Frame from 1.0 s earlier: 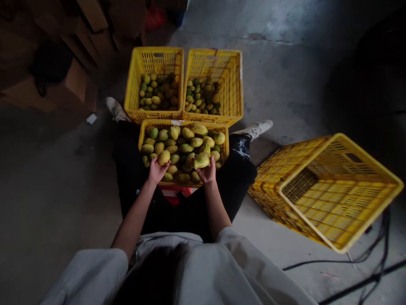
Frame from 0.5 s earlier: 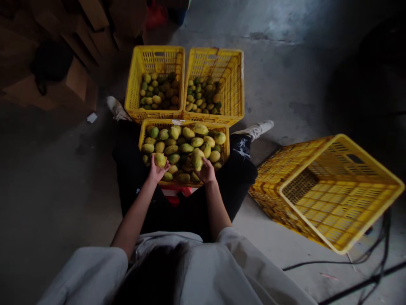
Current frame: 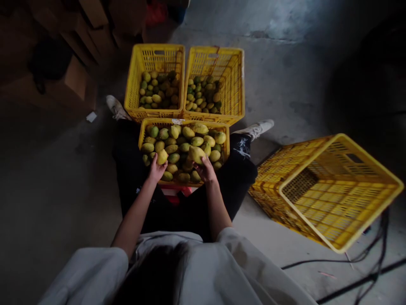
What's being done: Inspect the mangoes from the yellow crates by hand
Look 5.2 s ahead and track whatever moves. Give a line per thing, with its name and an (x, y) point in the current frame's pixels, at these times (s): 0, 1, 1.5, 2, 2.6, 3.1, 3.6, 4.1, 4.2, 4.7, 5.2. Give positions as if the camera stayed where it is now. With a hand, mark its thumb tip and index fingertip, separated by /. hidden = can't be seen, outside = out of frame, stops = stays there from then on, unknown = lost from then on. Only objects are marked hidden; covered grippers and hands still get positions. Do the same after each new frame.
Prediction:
large yellow-green mango: (197, 155) (204, 155) (202, 154) (202, 160) (194, 160) (194, 157) (201, 158) (199, 158) (199, 156) (203, 154) (200, 164)
right hand: (200, 157)/(200, 154) (205, 152)/(202, 153) (205, 153)/(203, 154) (210, 152)/(203, 154) (194, 158)/(195, 157) (196, 160)/(195, 155) (210, 153)/(204, 153) (204, 157)/(200, 151) (204, 155)/(200, 152) (209, 152)/(205, 152) (207, 152)/(200, 155)

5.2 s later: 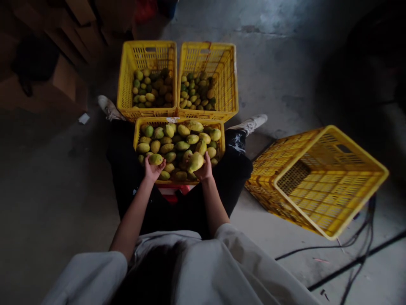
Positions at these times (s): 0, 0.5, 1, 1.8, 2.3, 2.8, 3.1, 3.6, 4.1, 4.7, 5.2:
small yellow mango: (155, 159) (165, 163) (164, 159) (160, 161) (159, 156) stops
large yellow-green mango: (196, 162) (196, 158) (195, 152) (196, 155) (197, 153) (197, 156) (201, 157) (199, 155) (201, 153) (201, 162) (197, 157)
left hand: (149, 154)/(157, 154) (159, 157)/(163, 154) (159, 157)/(163, 152) (155, 154)/(161, 153) (154, 153)/(160, 152) (157, 154)/(157, 153) (153, 158)/(159, 151) (156, 156)/(160, 150) (153, 154)/(159, 151) stops

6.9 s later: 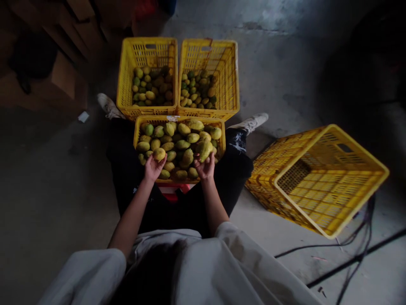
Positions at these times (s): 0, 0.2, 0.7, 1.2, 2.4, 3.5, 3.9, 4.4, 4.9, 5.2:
large yellow-green mango: (205, 151) (206, 152) (208, 160) (197, 154) (200, 157) (199, 157) (192, 159) (196, 155) (194, 152) (200, 159)
right hand: (210, 147)/(202, 145) (214, 147)/(203, 146) (214, 150)/(206, 149) (203, 151)/(199, 145) (204, 149)/(197, 151) (206, 147)/(196, 151) (198, 152)/(193, 153) (201, 149)/(193, 151) (200, 150)/(197, 147) (208, 148)/(197, 150)

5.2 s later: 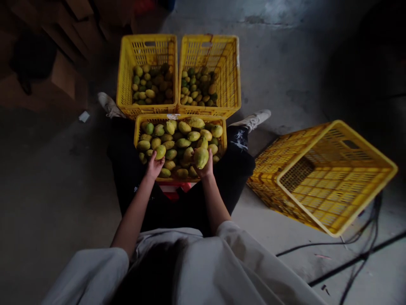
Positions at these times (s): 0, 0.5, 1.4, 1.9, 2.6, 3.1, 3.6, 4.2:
large yellow-green mango: (201, 158) (198, 151) (203, 150) (199, 152) (196, 150) (193, 153) (193, 158) (195, 155)
left hand: (156, 151)/(158, 149) (154, 152)/(159, 149) (153, 152)/(156, 147) (147, 151)/(154, 150) (148, 154)/(154, 149) (159, 152)/(163, 149) (158, 155)/(160, 150) (154, 151)/(159, 149)
right hand: (209, 146)/(198, 149) (204, 146)/(199, 146) (212, 145)/(204, 148) (203, 151)/(200, 147) (194, 155)/(197, 145) (199, 149)/(195, 151) (201, 150)/(195, 150) (195, 153)/(195, 147)

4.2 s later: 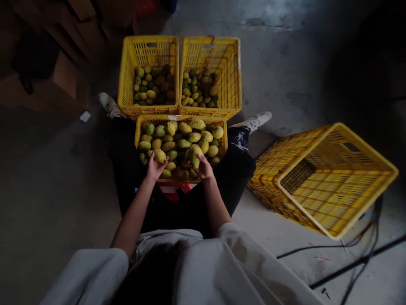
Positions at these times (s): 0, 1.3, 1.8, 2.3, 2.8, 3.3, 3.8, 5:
large yellow-green mango: (196, 156) (200, 157) (197, 151) (198, 150) (203, 151) (209, 154) (203, 152) (208, 161)
right hand: (196, 154)/(196, 148) (205, 149)/(199, 150) (196, 154)/(196, 152) (200, 152)/(197, 149) (210, 150)/(205, 145) (217, 148)/(207, 148) (208, 149)/(203, 149) (219, 149)/(210, 152)

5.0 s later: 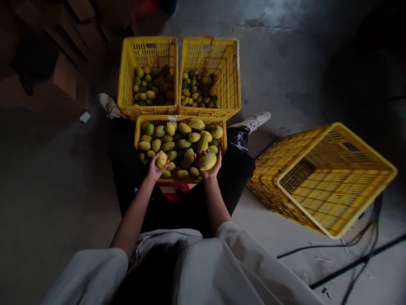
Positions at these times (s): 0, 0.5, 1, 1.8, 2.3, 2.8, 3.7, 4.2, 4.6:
small yellow mango: (161, 159) (165, 154) (165, 154) (165, 154) (163, 155) (162, 154) (163, 153) (165, 156) (169, 148)
large yellow-green mango: (207, 161) (201, 153) (199, 150) (199, 156) (199, 155) (201, 152) (195, 152) (179, 109) (156, 84)
left hand: (159, 154)/(162, 152) (162, 154)/(162, 153) (161, 154)/(162, 154) (160, 153)/(163, 152) (160, 151)/(160, 153) (159, 151)/(161, 152) (162, 152)/(161, 153) (160, 154)/(160, 152) (163, 145)/(168, 141)
right hand: (219, 149)/(210, 152) (208, 148)/(203, 148) (204, 150)/(202, 145) (204, 152)/(199, 150) (205, 147)/(196, 151) (208, 148)/(202, 151) (199, 149)/(195, 148) (184, 110)/(175, 110) (195, 138)/(193, 133)

